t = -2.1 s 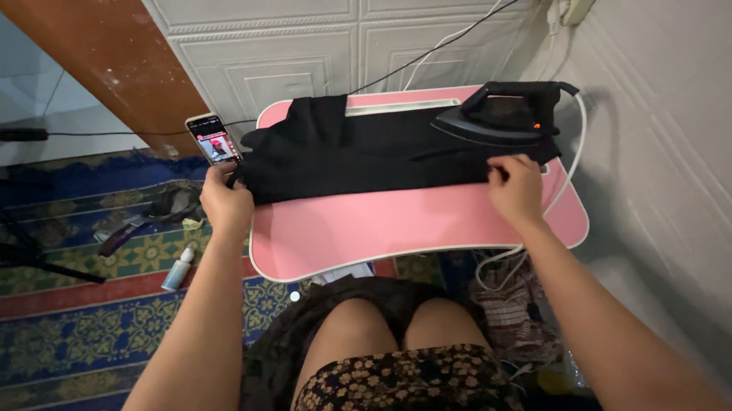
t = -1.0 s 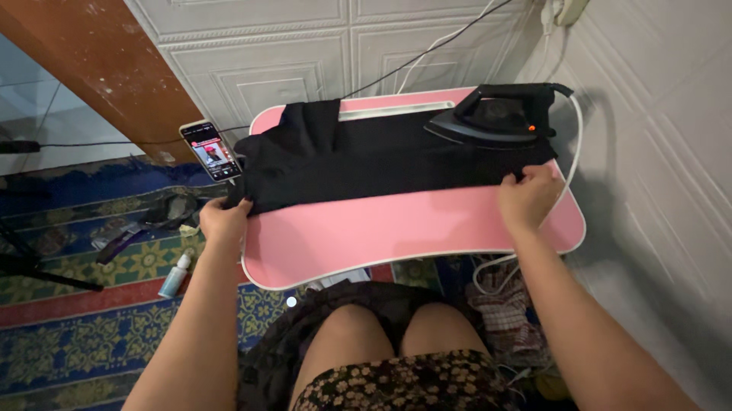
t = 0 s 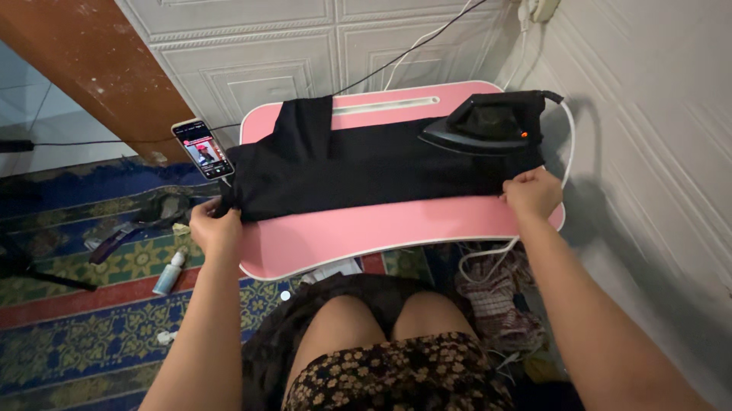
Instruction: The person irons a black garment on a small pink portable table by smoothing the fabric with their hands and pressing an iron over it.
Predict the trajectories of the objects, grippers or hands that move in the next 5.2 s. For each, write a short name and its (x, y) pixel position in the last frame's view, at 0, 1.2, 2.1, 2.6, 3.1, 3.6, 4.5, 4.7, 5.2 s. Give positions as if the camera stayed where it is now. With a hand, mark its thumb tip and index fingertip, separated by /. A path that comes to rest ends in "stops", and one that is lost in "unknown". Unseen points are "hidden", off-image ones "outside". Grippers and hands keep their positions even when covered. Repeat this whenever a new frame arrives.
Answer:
black garment: (377, 167) (370, 187) (382, 180) (378, 184) (373, 173) (370, 171) (382, 175) (386, 172) (363, 161)
black electric iron: (486, 126) (486, 126) (486, 126) (486, 126) (486, 126) (485, 134) (567, 93) (560, 99) (429, 167)
left hand: (235, 208)/(218, 203) (232, 231)/(232, 233) (233, 238)/(230, 240) (243, 231)/(232, 236) (242, 213)/(225, 192) (400, 212)/(404, 192) (458, 163)/(469, 155) (447, 159)/(458, 143) (322, 213)/(306, 189)
right hand: (510, 182)/(515, 184) (325, 143)/(341, 129) (330, 152)/(333, 131) (285, 249)/(282, 201) (355, 216)/(360, 175) (496, 125)/(491, 107) (565, 82)/(576, 70) (549, 94)/(562, 80) (419, 164)/(411, 148)

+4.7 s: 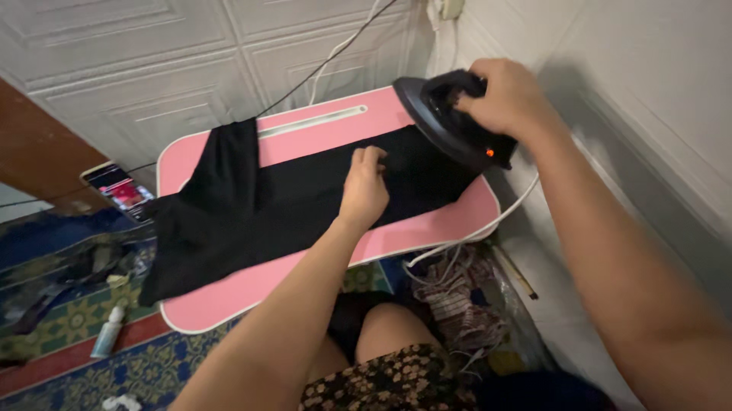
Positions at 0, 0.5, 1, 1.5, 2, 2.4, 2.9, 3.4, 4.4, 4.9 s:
black garment: (311, 200) (286, 192) (268, 200) (288, 204) (284, 216) (338, 213) (325, 196) (331, 195) (287, 216) (304, 201)
black electric iron: (452, 121) (330, 207) (316, 217) (358, 208) (358, 215) (231, 249) (205, 273) (214, 272) (387, 178) (409, 194)
left hand: (373, 176)/(380, 159) (250, 254)/(226, 232) (245, 265)/(216, 241) (247, 265)/(218, 241) (217, 276)/(171, 257) (166, 294)/(158, 291) (156, 305)/(155, 288) (171, 303)/(167, 293) (279, 278)/(274, 252) (341, 259)/(335, 232)
right hand: (456, 103)/(466, 88) (337, 192)/(327, 176) (322, 201)/(311, 191) (362, 191)/(348, 179) (349, 204)/(348, 190) (231, 234)/(226, 220) (195, 266)/(190, 254) (204, 260)/(204, 249) (378, 159)/(381, 142) (410, 175)/(411, 168)

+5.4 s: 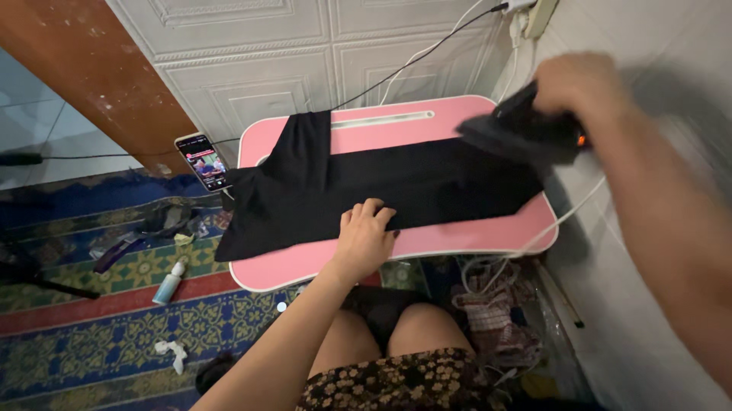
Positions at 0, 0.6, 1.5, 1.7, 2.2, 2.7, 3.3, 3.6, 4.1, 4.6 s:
black garment: (372, 183) (373, 189) (364, 183) (373, 184) (363, 183) (353, 197) (340, 197) (362, 191) (363, 195) (370, 193)
black electric iron: (524, 128) (478, 84) stops
left hand: (394, 234)/(392, 212) (364, 212)/(364, 188) (416, 227)/(421, 199) (431, 242)/(433, 208) (383, 231)/(382, 200) (276, 225)/(267, 212) (280, 227)/(269, 215) (284, 221)/(275, 211) (287, 217)/(275, 214) (288, 217)/(273, 220)
right hand: (546, 107)/(546, 96) (495, 82)/(495, 83) (499, 210)/(519, 212) (553, 201)/(568, 202) (537, 184)/(542, 180) (314, 154)/(292, 144) (291, 135)/(287, 131) (318, 124)/(320, 116) (339, 152)/(351, 149) (350, 121)/(355, 120)

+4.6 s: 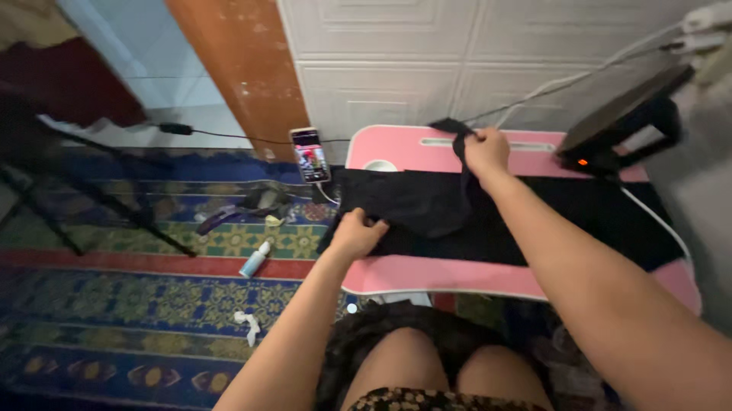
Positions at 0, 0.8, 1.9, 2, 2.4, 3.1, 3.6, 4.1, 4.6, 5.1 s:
black garment: (475, 217) (481, 214) (481, 214) (483, 212) (485, 229) (500, 216) (497, 219) (481, 213) (498, 210) (506, 211)
left hand: (388, 224)/(370, 223) (362, 210)/(357, 216) (347, 226)/(340, 221) (347, 225)/(342, 223) (345, 228)/(345, 229) (336, 234)/(326, 211) (333, 237)/(342, 233) (437, 216)/(445, 199) (495, 239)/(491, 200) (500, 249)/(490, 200)
right hand: (468, 140)/(472, 139) (707, 200)/(707, 192) (703, 234)/(713, 226) (665, 215)/(675, 205) (461, 204)/(461, 202) (442, 219)/(446, 208) (463, 252)/(463, 249) (687, 245)/(701, 248) outside (676, 207)/(679, 194)

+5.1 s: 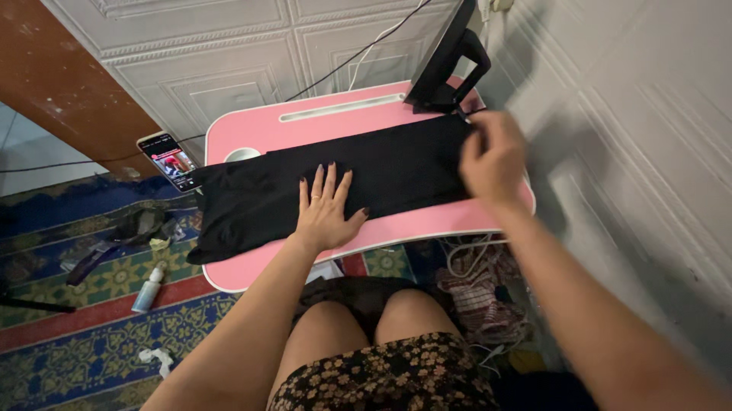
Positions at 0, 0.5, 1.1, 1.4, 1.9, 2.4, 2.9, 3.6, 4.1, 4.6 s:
black garment: (355, 177) (347, 174) (350, 174) (347, 179) (347, 174) (346, 173) (347, 177) (345, 178) (329, 180) (335, 180)
left hand: (365, 213)/(346, 170) (373, 216)/(368, 188) (391, 215)/(385, 203) (430, 186)/(433, 158) (456, 188)/(461, 157) (454, 187)/(455, 152) (451, 192)/(456, 158) (440, 127)/(435, 135) (427, 125)/(423, 131) (388, 132)/(382, 124)
right hand: (475, 136)/(473, 125) (470, 160)/(480, 160) (492, 164)/(502, 165) (510, 156)/(507, 151) (509, 140)/(507, 135) (482, 130)/(481, 130) (473, 119)/(487, 126) (466, 127)/(471, 115) (446, 145)/(455, 126) (442, 149)/(454, 127)

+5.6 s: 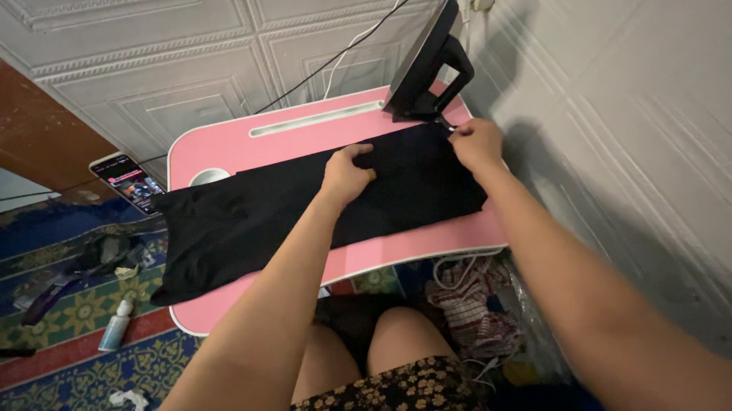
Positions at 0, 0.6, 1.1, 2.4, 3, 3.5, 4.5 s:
black electric iron: (429, 71) (429, 71) (429, 71) (429, 71) (426, 76) (435, 126) (426, 176)
left hand: (374, 175)/(368, 146) (382, 171)/(379, 144) (383, 167)/(381, 141) (404, 204)/(387, 180) (397, 215)/(392, 171) (393, 215)/(384, 173) (390, 213)/(375, 171)
right hand: (446, 137)/(452, 137) (431, 143)/(440, 141) (435, 145)/(443, 146) (467, 185)/(468, 175) (445, 84)/(457, 79) (426, 88)/(442, 74) (412, 136)/(419, 140)

